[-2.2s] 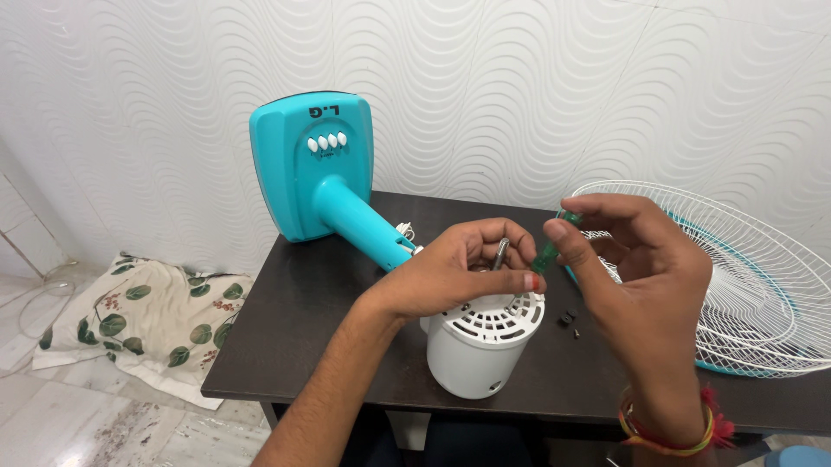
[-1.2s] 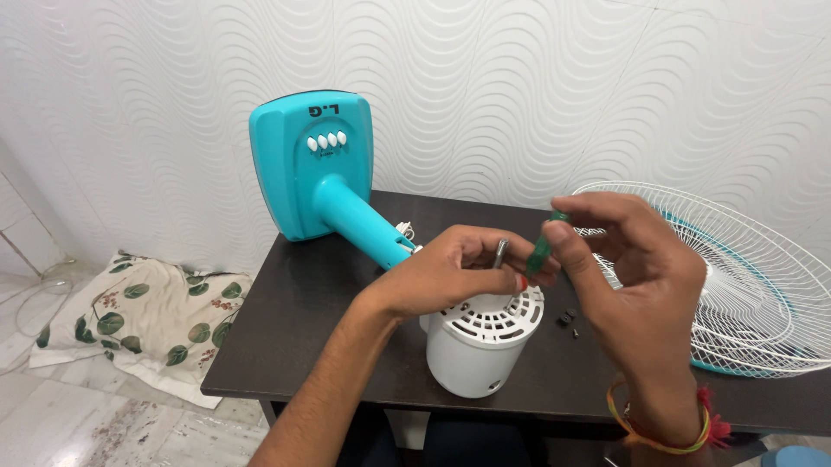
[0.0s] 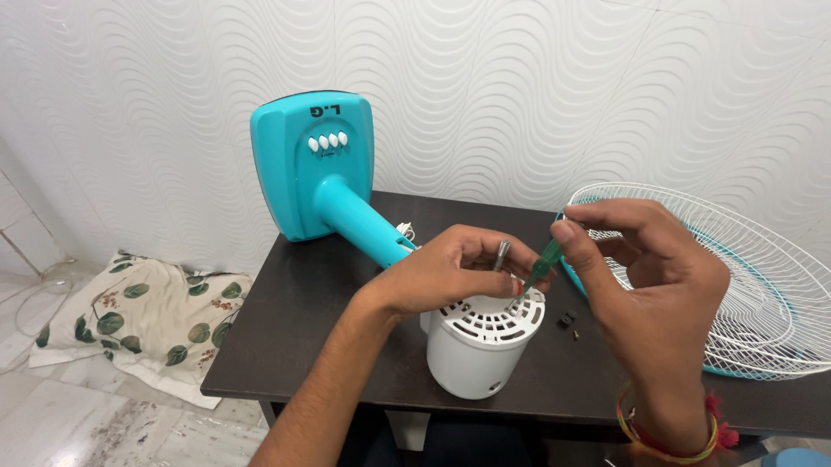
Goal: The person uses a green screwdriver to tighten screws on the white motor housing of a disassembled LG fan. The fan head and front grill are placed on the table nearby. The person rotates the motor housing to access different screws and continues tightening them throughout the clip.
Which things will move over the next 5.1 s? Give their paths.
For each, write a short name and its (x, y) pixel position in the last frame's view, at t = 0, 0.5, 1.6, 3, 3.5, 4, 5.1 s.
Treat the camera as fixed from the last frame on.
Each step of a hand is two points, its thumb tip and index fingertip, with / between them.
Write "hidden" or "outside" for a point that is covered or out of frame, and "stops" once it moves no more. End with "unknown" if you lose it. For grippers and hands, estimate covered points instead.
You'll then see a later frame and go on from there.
left hand: (517, 290)/(542, 276) (518, 290)/(541, 275) (529, 299)/(537, 281) (532, 304)/(531, 289) (530, 305)/(524, 287) (528, 301)/(537, 286) (502, 310)/(526, 291)
right hand: (565, 226)/(576, 207) (571, 229)/(585, 211) (561, 235)/(574, 208) (579, 225)/(572, 204) (564, 235)/(558, 204) (573, 231)/(558, 206) (562, 251)/(556, 209)

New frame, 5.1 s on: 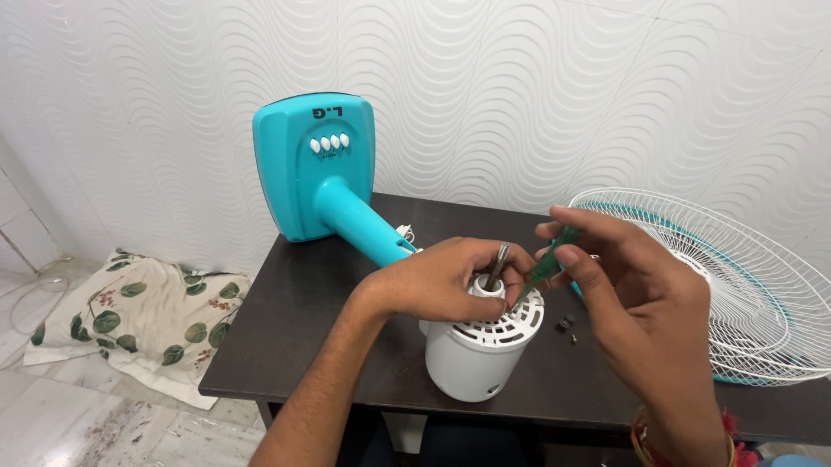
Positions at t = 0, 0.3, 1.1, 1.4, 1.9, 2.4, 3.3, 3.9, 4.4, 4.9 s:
green screwdriver: (543, 270) (544, 270) (534, 268) (535, 264) (536, 257) (538, 253) (542, 256) stops
left hand: (502, 313)/(526, 294) (504, 308)/(535, 279) (511, 308)/(535, 289) (523, 291)/(534, 291) (524, 278)/(542, 272) (530, 261)/(546, 265) (543, 279)/(552, 268) (542, 277)/(547, 264) (535, 267)/(545, 265) (533, 270)/(546, 262)
right hand: (563, 255)/(557, 213) (555, 253)/(561, 219) (558, 240)/(563, 204) (548, 243)/(559, 209) (557, 238)/(553, 211) (559, 225)/(560, 196) (561, 233)/(567, 202) (567, 227)/(556, 205) (564, 230)/(560, 203) (559, 229)/(561, 205)

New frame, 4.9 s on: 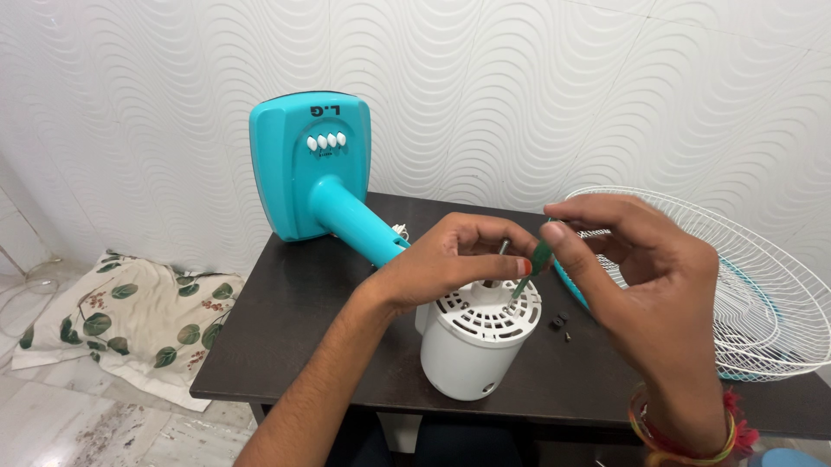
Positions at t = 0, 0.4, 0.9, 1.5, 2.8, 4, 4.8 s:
green screwdriver: (538, 258) (537, 258) (546, 259) (542, 258) (546, 262) (580, 300) (587, 319)
left hand: (528, 269)/(540, 261) (528, 275)/(540, 261) (532, 284)/(538, 266) (534, 284)/(541, 262) (526, 294)/(529, 274) (503, 309)/(504, 286) (503, 309)/(519, 274)
right hand: (553, 228)/(555, 205) (554, 229)/(556, 203) (574, 227)/(562, 207) (560, 232)/(565, 206) (555, 239)/(562, 198) (613, 299)/(617, 269) (621, 316)/(626, 302)

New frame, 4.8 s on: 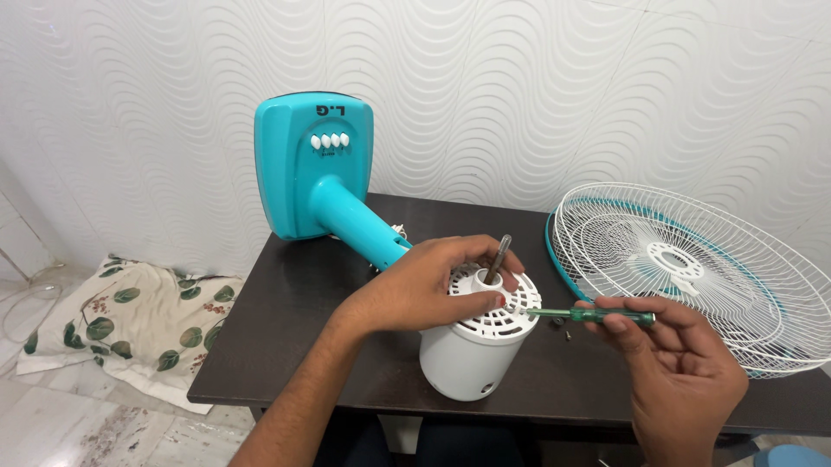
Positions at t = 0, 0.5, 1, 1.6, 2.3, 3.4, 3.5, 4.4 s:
green screwdriver: (587, 315) (588, 303) (576, 293) (580, 299) (577, 297) (576, 297) (574, 297) (576, 312)
left hand: (502, 306)/(518, 271) (493, 310)/(479, 296) (499, 317)/(502, 311) (503, 311)/(498, 308) (504, 303)/(499, 297) (500, 315)/(498, 306) (501, 314)/(497, 304) (505, 312)/(492, 300)
right hand: (621, 312)/(626, 298) (626, 299)/(629, 276) (611, 288)/(607, 263) (612, 292)/(614, 270) (610, 288)/(610, 267) (606, 285)/(612, 257) (602, 290)/(613, 256) (605, 305)/(613, 289)

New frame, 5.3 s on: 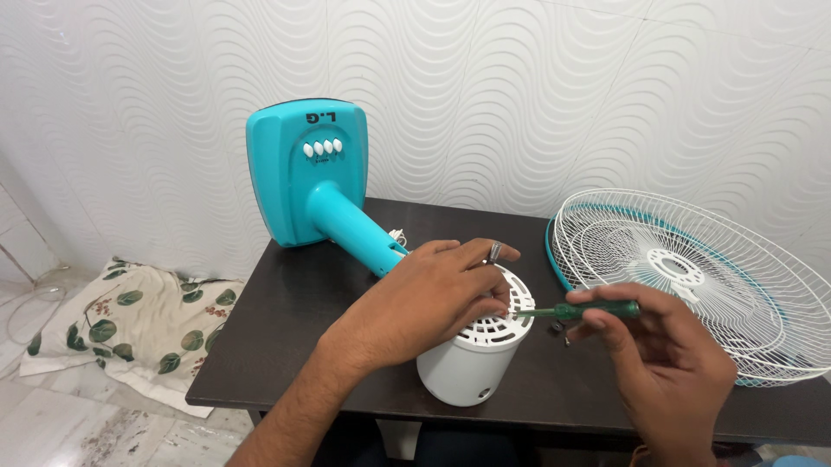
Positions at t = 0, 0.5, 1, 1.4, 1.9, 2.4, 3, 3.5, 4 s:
green screwdriver: (574, 311) (577, 333) (586, 327) (663, 346) (687, 361) (642, 363) (621, 359) (589, 367) (581, 358)
small metal screw: (508, 313) (507, 312) (508, 299) (506, 282) hidden hidden hidden (550, 339) (550, 339)
left hand: (510, 316)/(499, 303) (507, 313)/(497, 302) (504, 302)/(497, 294) (498, 289)/(500, 275) (608, 380)/(611, 365) (575, 347)/(573, 347) (559, 358)/(561, 347) (563, 437)/(570, 417) (467, 325)/(453, 305)
right hand: (595, 312)/(603, 283) (605, 337)/(612, 321) (622, 332)/(627, 313) (732, 333)/(745, 284) (710, 334)/(682, 314) (643, 355)/(653, 337) (646, 369)/(661, 354) (611, 379)/(625, 364) (597, 376)/(613, 365)

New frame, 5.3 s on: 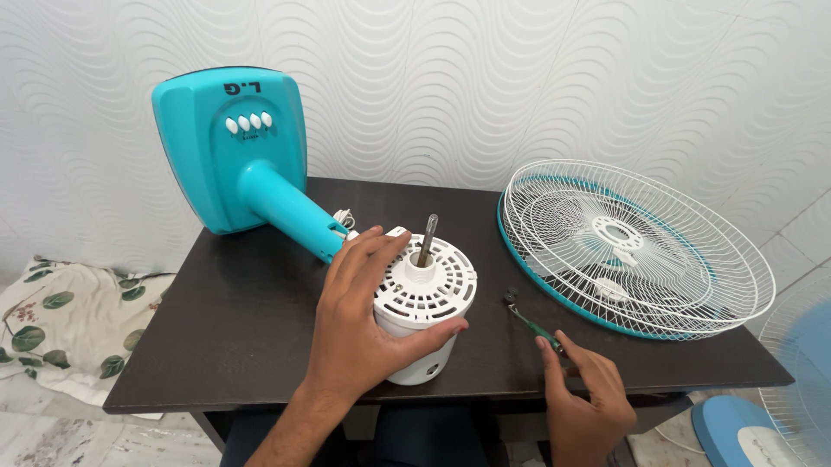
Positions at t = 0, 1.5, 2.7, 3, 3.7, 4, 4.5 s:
green screwdriver: (538, 331) (485, 349) (511, 230) (490, 211) (479, 210) (481, 214) (465, 217)
left hand: (460, 329)/(407, 240) (327, 244)/(329, 205) (330, 265)/(342, 212) (331, 265)/(341, 215) (331, 264)/(341, 216) (323, 272)/(341, 218) (391, 237)/(391, 180)
right hand: (544, 347)/(563, 333) (412, 362)/(484, 294) (524, 212)/(540, 170) (504, 198)/(524, 151) (489, 200)/(503, 153) (486, 168)/(502, 158) (462, 160)/(472, 157)

